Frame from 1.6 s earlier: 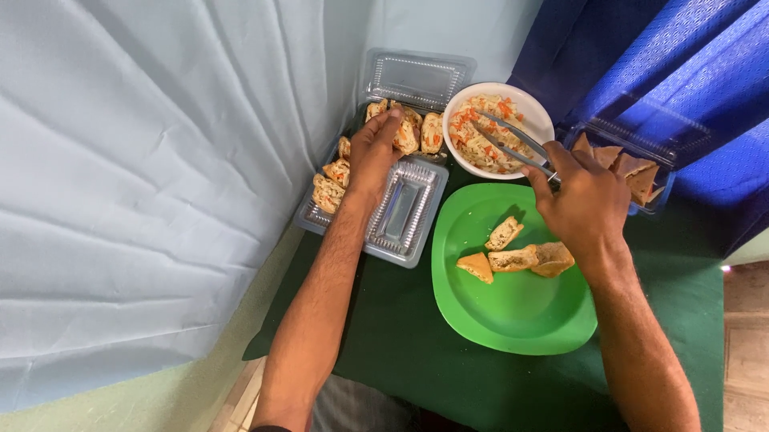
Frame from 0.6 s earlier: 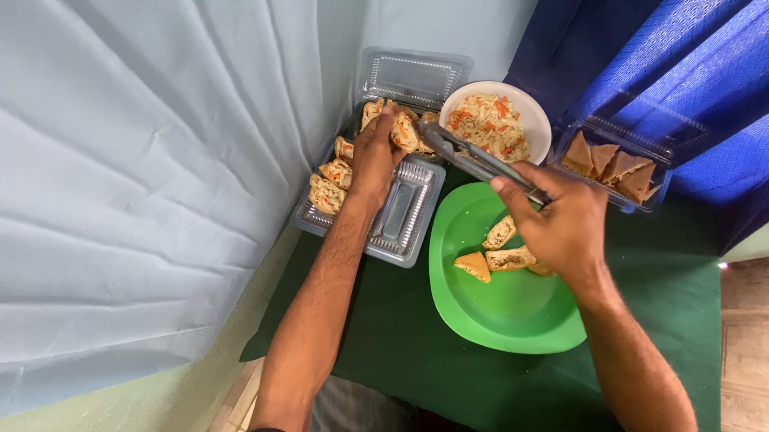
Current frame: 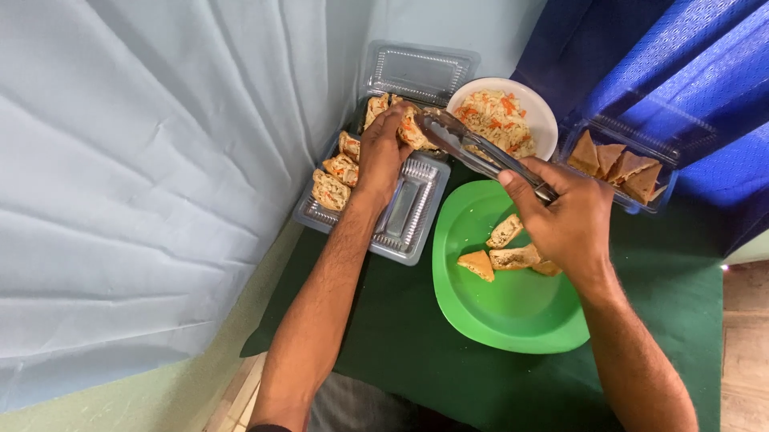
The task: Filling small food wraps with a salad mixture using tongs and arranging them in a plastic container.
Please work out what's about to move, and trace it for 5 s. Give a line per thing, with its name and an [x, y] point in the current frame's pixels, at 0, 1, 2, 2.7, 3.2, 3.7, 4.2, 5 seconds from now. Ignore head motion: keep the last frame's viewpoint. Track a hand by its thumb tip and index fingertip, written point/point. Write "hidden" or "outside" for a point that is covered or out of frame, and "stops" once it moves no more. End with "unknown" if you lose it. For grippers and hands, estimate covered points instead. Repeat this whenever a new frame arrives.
metal tongs: [487, 155] [533, 132] [560, 144] [542, 138] [507, 156] [491, 159] [547, 139] [555, 148]
left hand: [399, 109]/[410, 102] [403, 126]/[409, 104] [408, 125]/[418, 107] [408, 123]/[414, 104] [400, 112]/[413, 101] [404, 114]/[417, 102] [418, 136]/[418, 106] [414, 124]/[418, 106]
right hand: [510, 172]/[514, 170] [550, 150]/[563, 144] [575, 158]/[590, 143] [556, 153]/[564, 146] [532, 168]/[533, 160] [519, 174]/[523, 169] [564, 157]/[575, 148] [574, 161]/[581, 148]

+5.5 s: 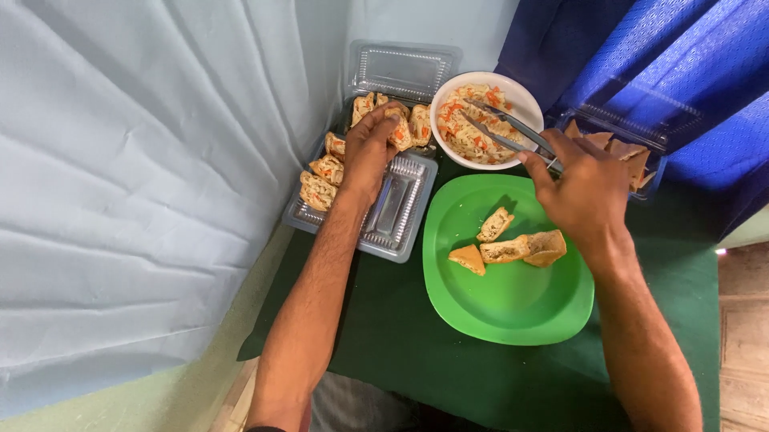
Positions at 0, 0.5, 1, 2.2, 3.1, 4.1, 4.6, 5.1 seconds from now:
metal tongs: [512, 132] [504, 133] [505, 137] [484, 144] [511, 130] [496, 135] [512, 136] [483, 160]
right hand: [525, 154]/[542, 136] [518, 151]/[534, 134] [514, 157]/[532, 139] [512, 157]/[519, 150] [521, 155]/[542, 135] [525, 164]/[523, 136] [527, 158]/[538, 136] [501, 181]/[511, 159]

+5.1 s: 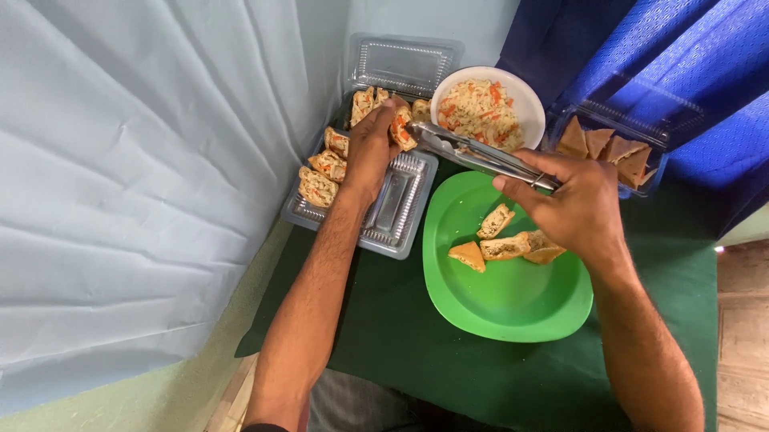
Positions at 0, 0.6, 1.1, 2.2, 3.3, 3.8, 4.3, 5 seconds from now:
metal tongs: [484, 156] [486, 141] [499, 132] [509, 129] [522, 125] stops
small salad-filled wrap: [402, 130] [407, 132] [407, 127] [410, 130] [415, 146] [400, 158] [382, 166] [323, 198]
left hand: [393, 101]/[408, 99] [400, 112]/[409, 104] [402, 122]/[411, 103] [411, 113]/[416, 102] [428, 167]/[429, 122] [415, 183]/[418, 134] [387, 191]/[384, 137] [322, 213]/[323, 185]
right hand: [502, 177]/[511, 155] [505, 166]/[514, 149] [514, 165]/[535, 135] [509, 167]/[537, 133] [446, 159]/[443, 136] [407, 161]/[409, 142] [398, 157]/[396, 162] [334, 201]/[343, 207]

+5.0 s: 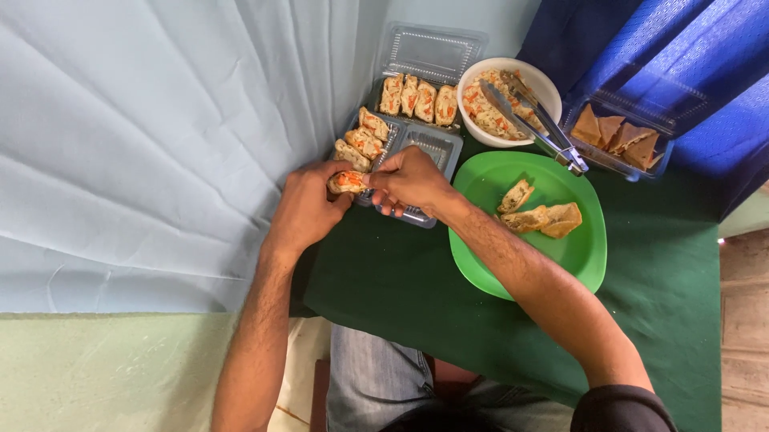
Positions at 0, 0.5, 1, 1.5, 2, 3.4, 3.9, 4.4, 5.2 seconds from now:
small salad-filled wrap: [350, 181] [348, 180] [356, 182] [356, 183] [371, 176] stops
left hand: [350, 193]/[351, 168] [344, 191]/[353, 168] [351, 193]/[361, 170] [351, 196]/[360, 168] [375, 149]/[382, 145] [564, 26]/[553, 7] [549, 36]/[532, 5] [523, 45]/[508, 22] [505, 31]/[506, 74]
right hand: [361, 183]/[369, 189] [365, 187]/[368, 192] [371, 189]/[371, 181] [373, 190]/[371, 181] [400, 152]/[395, 150] [521, 69]/[539, 30] [569, 64]/[537, 20] [565, 53]/[500, 58] [518, 78]/[510, 86]

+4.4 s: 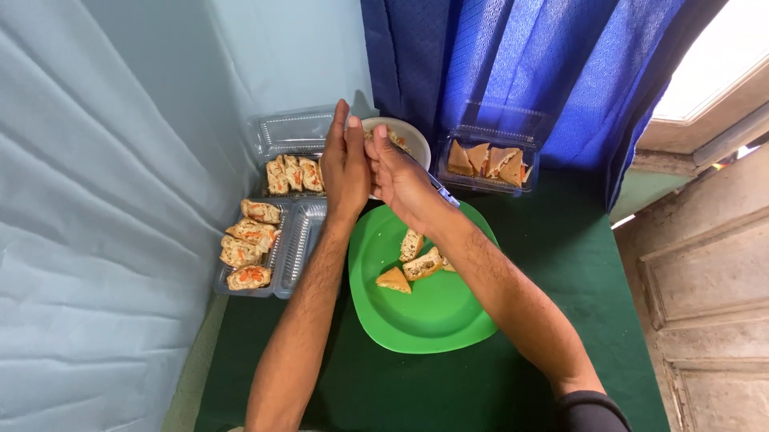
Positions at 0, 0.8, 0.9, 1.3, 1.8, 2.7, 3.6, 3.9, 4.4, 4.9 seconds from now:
left hand: [353, 121]/[340, 100] [331, 114]/[351, 147] [327, 119]/[343, 155] [324, 118]/[336, 150] [344, 132]/[346, 105] [343, 128]/[343, 112] [331, 123]/[337, 142] [334, 119]/[326, 152] [327, 123]/[323, 156] [340, 113]/[348, 139]
right hand: [379, 125]/[342, 133] [363, 147]/[363, 153] [362, 145]/[365, 157] [369, 130]/[378, 169] [381, 127]/[366, 133] [381, 128]/[375, 139] [379, 131]/[363, 131] [377, 138]/[368, 157] [392, 121]/[392, 165] [387, 132]/[377, 153]

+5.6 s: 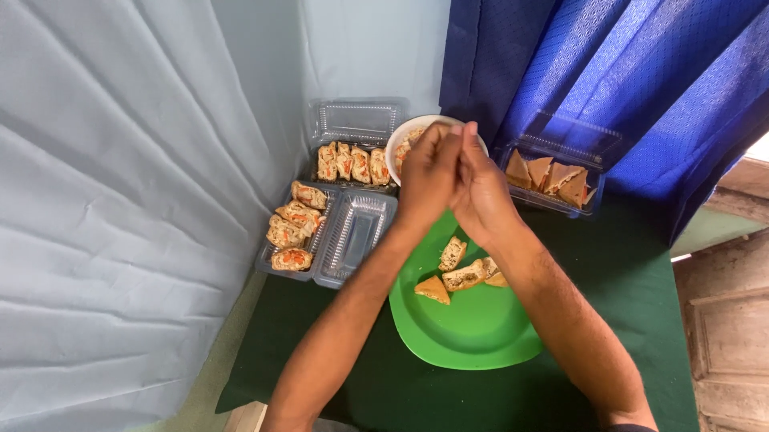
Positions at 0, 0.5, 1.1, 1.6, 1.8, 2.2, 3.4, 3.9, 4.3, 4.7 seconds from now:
left hand: [457, 131]/[455, 151] [500, 159]/[479, 131] [392, 102]/[385, 87] [394, 91]/[419, 111] [398, 89]/[400, 145] [428, 106]/[414, 152] [410, 107]/[422, 121] [429, 105]/[432, 158] [443, 115]/[448, 181] [457, 124]/[466, 171]
right hand: [469, 114]/[452, 151] [483, 166]/[469, 120] [449, 155]/[411, 139] [474, 135]/[451, 176] [482, 129]/[471, 197] [463, 136]/[456, 179] [463, 135]/[446, 147] [460, 130]/[436, 126] [447, 140]/[437, 156] [438, 155]/[438, 146]

